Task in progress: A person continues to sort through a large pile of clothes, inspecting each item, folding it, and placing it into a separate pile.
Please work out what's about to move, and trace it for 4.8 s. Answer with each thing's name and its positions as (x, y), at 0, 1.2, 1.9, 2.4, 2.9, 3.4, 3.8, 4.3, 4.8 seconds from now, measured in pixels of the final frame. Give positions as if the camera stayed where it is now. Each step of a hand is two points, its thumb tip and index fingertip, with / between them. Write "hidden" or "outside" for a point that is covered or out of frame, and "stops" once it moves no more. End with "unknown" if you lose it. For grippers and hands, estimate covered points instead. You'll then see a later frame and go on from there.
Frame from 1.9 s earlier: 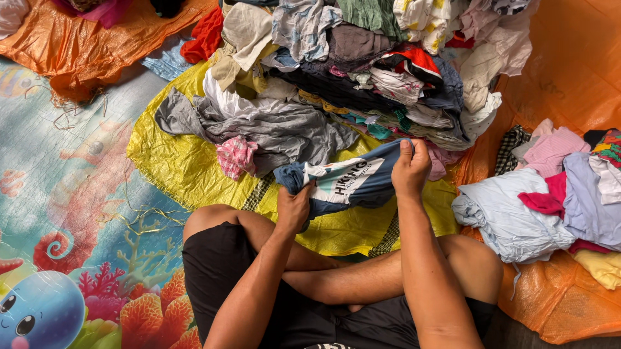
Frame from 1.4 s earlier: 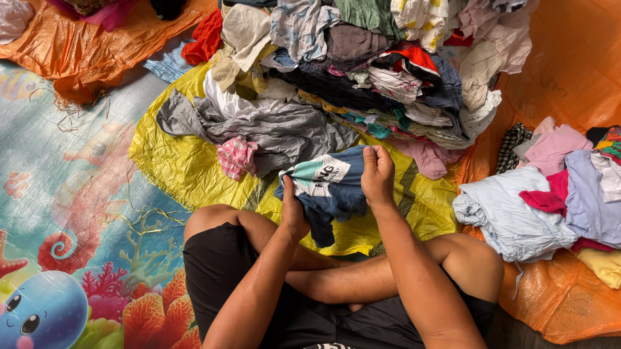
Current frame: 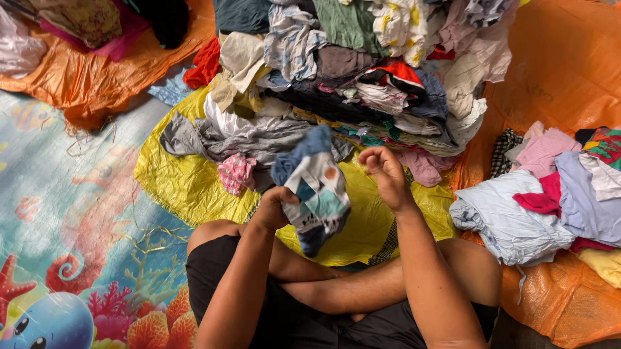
blue printed T-shirt: (313, 192) (334, 185) (374, 174) (319, 245) (293, 232) (307, 214) (313, 243) (343, 187) (331, 186)
left hand: (292, 204)/(304, 194) (289, 158)/(292, 151) (269, 124)/(281, 115) (219, 177)/(224, 155) (253, 316)/(259, 293) (161, 256)/(192, 244) (219, 298)/(225, 297) (197, 228)/(216, 226) (268, 190)/(266, 196)
right hand: (369, 156)/(362, 153) (401, 161)/(407, 159) (510, 143)/(513, 142) outside/(226, 321) (324, 307)/(311, 267) (434, 209)/(432, 199) (449, 272)/(421, 264) (548, 222)/(518, 209) (415, 198)/(418, 200)

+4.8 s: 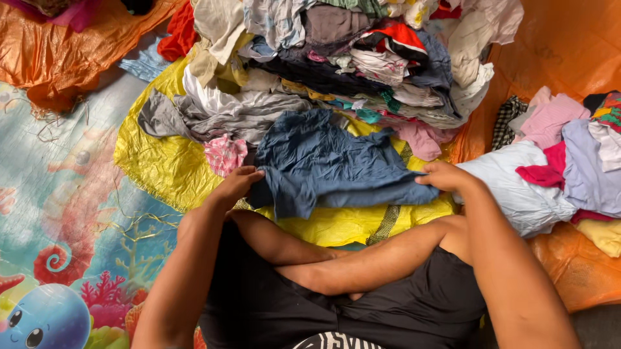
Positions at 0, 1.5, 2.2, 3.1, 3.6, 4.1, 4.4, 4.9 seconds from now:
blue printed T-shirt: (330, 167) (341, 163) (346, 179) (328, 178) (315, 178) (334, 175) (317, 176) (317, 156)
left hand: (263, 173)/(261, 179) (288, 119)/(283, 114) (297, 202)/(300, 178) (286, 159)/(283, 163) (293, 176)/(286, 161) (302, 166)/(315, 180) (312, 179)/(302, 178) (289, 165)/(307, 169)
right hand: (418, 176)/(421, 177) (414, 148)/(412, 143) (403, 156)/(430, 165) (359, 162)/(373, 147) (333, 176)/(354, 179) (353, 170)/(360, 157) (318, 188)/(328, 191) (323, 185)/(330, 181)

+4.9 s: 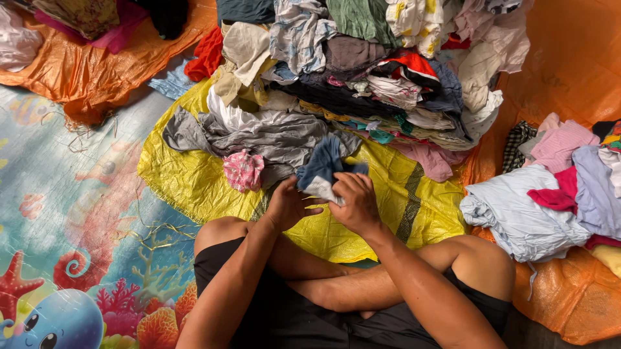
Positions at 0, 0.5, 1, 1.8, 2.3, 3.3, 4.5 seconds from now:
blue printed T-shirt: (325, 171) (318, 187) (320, 191) (326, 198) (341, 199) outside (619, 165)
left hand: (298, 179)/(315, 183) (315, 195)/(306, 192) (307, 172)/(312, 177) (304, 169)/(308, 188) (303, 172)/(313, 192) (606, 198)/outside (331, 185)/(334, 175)
right hand: (330, 199)/(337, 196) (316, 207)/(319, 199) (336, 181)/(340, 177) (319, 206)/(334, 158) (344, 204)/(355, 174) outside (471, 117)/(493, 104)

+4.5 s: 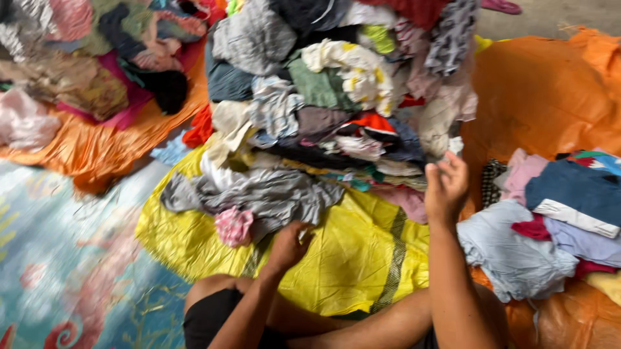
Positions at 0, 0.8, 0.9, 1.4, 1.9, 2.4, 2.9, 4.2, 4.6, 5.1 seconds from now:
light gray shirt: (267, 197) (262, 199) (264, 199) (273, 210) (285, 213) (316, 228) (324, 212) (354, 227) (357, 231) (425, 256)
left hand: (313, 236)/(315, 226) (292, 235)/(284, 215) (288, 240)/(280, 220) (312, 255)/(310, 239) (301, 241)/(294, 239) (344, 247)/(329, 202) (336, 162)/(349, 145) (229, 172)/(225, 179) (231, 187)/(233, 194) (312, 294)/(310, 278)
right hand: (429, 165)/(446, 153) (309, 265)/(310, 254) (310, 263)/(310, 252) (330, 238)/(327, 230) (379, 208)/(379, 201) (359, 209)/(354, 211) (354, 222)/(359, 209) (507, 223)/(509, 189) (528, 176)/(538, 176) (555, 113)/(554, 112)

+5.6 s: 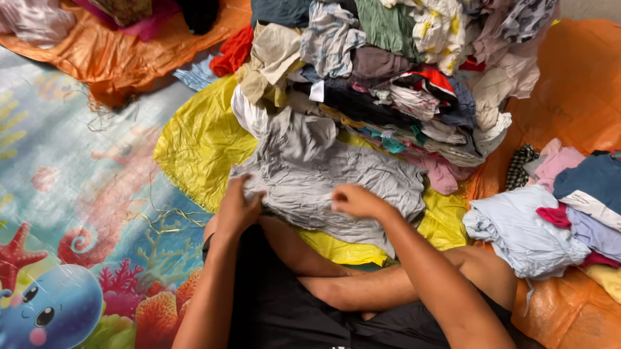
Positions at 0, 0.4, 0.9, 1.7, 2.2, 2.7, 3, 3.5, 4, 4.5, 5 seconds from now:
light gray shirt: (325, 182) (325, 178) (327, 179) (330, 174) (337, 181) (403, 199) (399, 148) (358, 200) (351, 192) (353, 209) (354, 212)
left hand: (264, 193)/(250, 175) (325, 235)/(326, 206) (316, 228)/(324, 201) (330, 215)/(327, 185) (352, 212)/(341, 190) (318, 181)/(306, 163) (256, 102)/(259, 95) (258, 223)/(261, 216) (270, 198)/(269, 196) (267, 201)/(248, 182) (318, 182)/(321, 167)
right hand: (334, 212)/(334, 205) (358, 234)/(358, 231) (363, 253)/(361, 235) (382, 216)/(367, 210) (372, 205)/(366, 208) (469, 165)/(467, 164) (574, 158)/(556, 136) (466, 244)/(452, 237) (432, 209)/(432, 206) (443, 222)/(452, 220) (425, 203)/(425, 194)

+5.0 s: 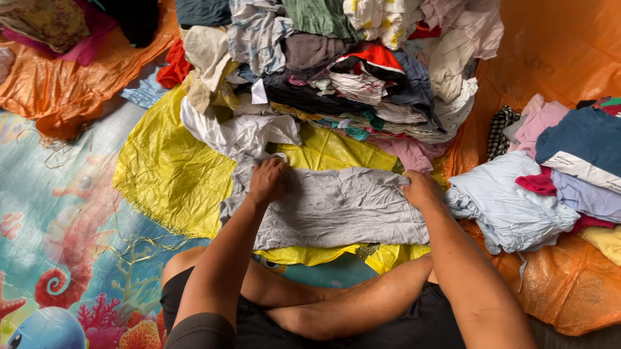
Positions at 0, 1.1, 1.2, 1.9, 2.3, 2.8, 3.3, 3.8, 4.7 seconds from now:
light gray shirt: (330, 207) (335, 222) (334, 222) (332, 221) (335, 220) (335, 218) (298, 220) (290, 219) (289, 220)
left hand: (287, 182)/(287, 166) (243, 202)/(231, 214) (249, 207)/(235, 207) (237, 218)/(236, 215) (261, 230)/(256, 214) (261, 224)/(255, 208) (290, 204)/(304, 208) (283, 219)/(273, 203) (327, 251)/(300, 208)
right hand: (403, 186)/(402, 177) (436, 194)/(454, 215) (429, 200)/(450, 211) (406, 210)/(441, 197) (405, 220)/(436, 203) (424, 201)/(436, 187) (351, 214)/(353, 193) (339, 216)/(349, 202) (332, 222)/(346, 219)

